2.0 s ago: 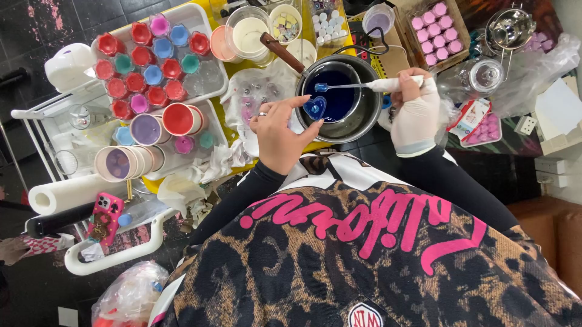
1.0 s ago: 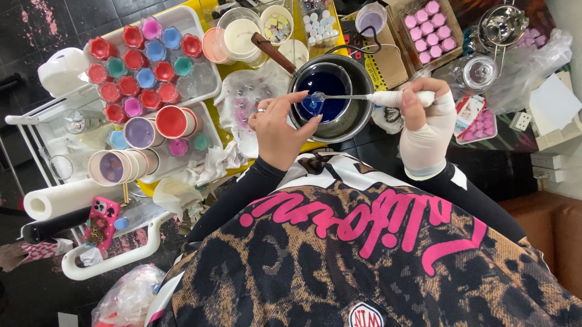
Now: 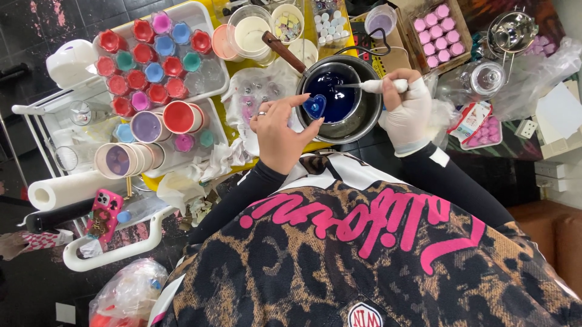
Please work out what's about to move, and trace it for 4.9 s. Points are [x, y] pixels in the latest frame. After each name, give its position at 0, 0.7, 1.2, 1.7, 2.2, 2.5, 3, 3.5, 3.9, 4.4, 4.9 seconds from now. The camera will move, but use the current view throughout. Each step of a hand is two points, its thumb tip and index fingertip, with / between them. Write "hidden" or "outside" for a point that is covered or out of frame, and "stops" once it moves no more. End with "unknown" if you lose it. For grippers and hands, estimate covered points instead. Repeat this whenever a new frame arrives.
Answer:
small metal spoon with white handle: [366, 85] [384, 83] [382, 99] [375, 112] [370, 86] [361, 87] [384, 83] [380, 97] [377, 105] [386, 93] [362, 85]
right hand: [385, 82]/[387, 78] [426, 74]/[425, 73] [420, 95]/[422, 91] [403, 118]/[410, 117] [390, 85]/[394, 81] [392, 77]/[390, 76] [425, 73]/[424, 72] [420, 91]/[424, 88] [409, 107]/[415, 103] [424, 89]/[428, 86] [387, 76]/[386, 72]

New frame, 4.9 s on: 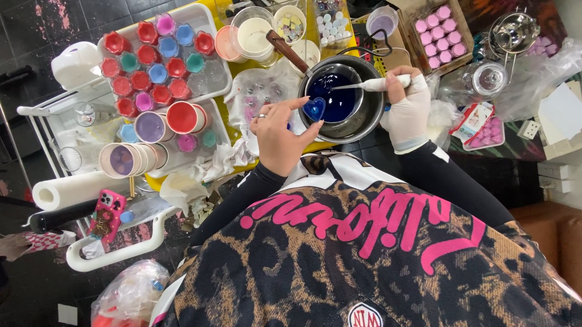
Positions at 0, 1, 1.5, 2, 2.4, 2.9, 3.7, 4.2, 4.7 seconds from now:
small metal spoon with white handle: [366, 85] [387, 97] [383, 106] [395, 81] [366, 85] [382, 82] [382, 103] [378, 110] [366, 88]
right hand: [391, 76]/[390, 73] [427, 89]/[429, 86] [414, 108]/[420, 101] [428, 79]/[430, 80] [395, 76]/[393, 73] [423, 72]/[422, 71] [418, 99]/[419, 97] [410, 116]/[418, 113] [388, 83]/[390, 78]

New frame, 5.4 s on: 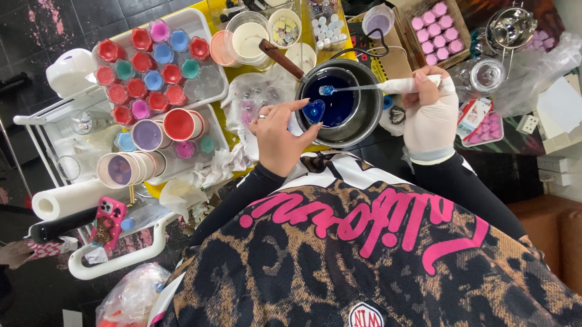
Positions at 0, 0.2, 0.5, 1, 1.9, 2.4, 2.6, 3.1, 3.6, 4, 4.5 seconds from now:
small metal spoon with white handle: [381, 86] [381, 94] [378, 102] [377, 112] [360, 88] [383, 89] [378, 98] [373, 110] [374, 86] [359, 89] [375, 86]
right hand: [423, 76]/[422, 74] [423, 84]/[423, 81] [416, 96]/[419, 93] [406, 118]/[413, 116] [393, 77]/[393, 76] [426, 78]/[426, 77] [419, 89]/[420, 85] [406, 112]/[411, 107] [400, 87]/[403, 84] [390, 79]/[390, 77] [416, 76]/[415, 73]

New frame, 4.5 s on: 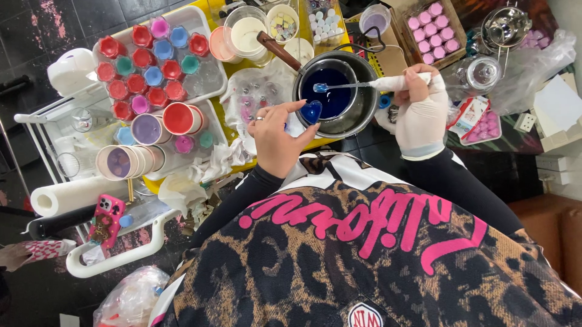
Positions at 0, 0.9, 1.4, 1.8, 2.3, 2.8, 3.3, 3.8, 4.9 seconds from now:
small metal spoon with white handle: [373, 84] [367, 109] [367, 84] [353, 83] [377, 74] [378, 93] [372, 104] [370, 83] [362, 84]
right hand: [413, 74]/[412, 71] [400, 113]/[405, 110] [390, 83]/[393, 81] [381, 71]/[381, 70] [420, 60]/[420, 59] [419, 82]/[420, 78] [404, 105]/[410, 104] [399, 85]/[405, 83] [402, 76]/[399, 75]

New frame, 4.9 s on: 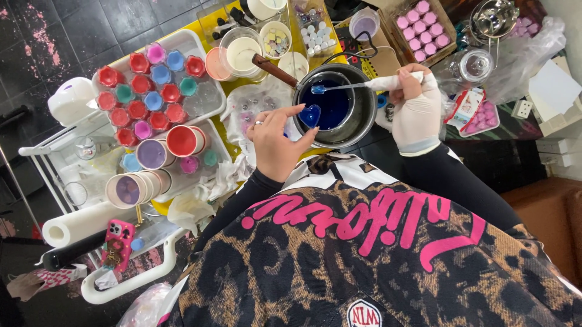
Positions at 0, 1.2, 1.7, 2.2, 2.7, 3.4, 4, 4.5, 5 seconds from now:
small metal spoon with white handle: [368, 84] [367, 113] [352, 93] [361, 86] [371, 98] [368, 118] [352, 92] [355, 87] [371, 97]
right hand: [407, 73]/[404, 72] [395, 119]/[402, 115] [372, 90]/[374, 86] [397, 73]/[395, 72] [411, 87]/[414, 84] [394, 122]/[402, 121] [372, 88]/[373, 83] [389, 75]/[388, 73] [412, 83]/[413, 81]

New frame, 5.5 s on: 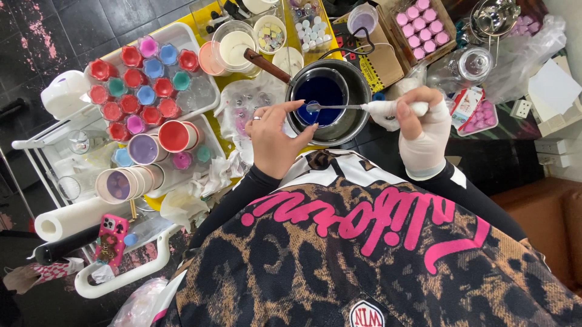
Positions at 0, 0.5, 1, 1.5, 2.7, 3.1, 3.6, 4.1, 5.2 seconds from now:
small metal spoon with white handle: [366, 107] [376, 89] [350, 92] [365, 85] [373, 113] [377, 114] [376, 113] [381, 106] [367, 105]
right hand: [401, 106]/[406, 101] [416, 88]/[420, 84] [377, 83]/[378, 80] [404, 75]/[402, 74] [405, 117]/[411, 118] [414, 112]/[417, 105] [411, 111]/[415, 103] [419, 103]/[421, 100] [403, 95]/[405, 91]

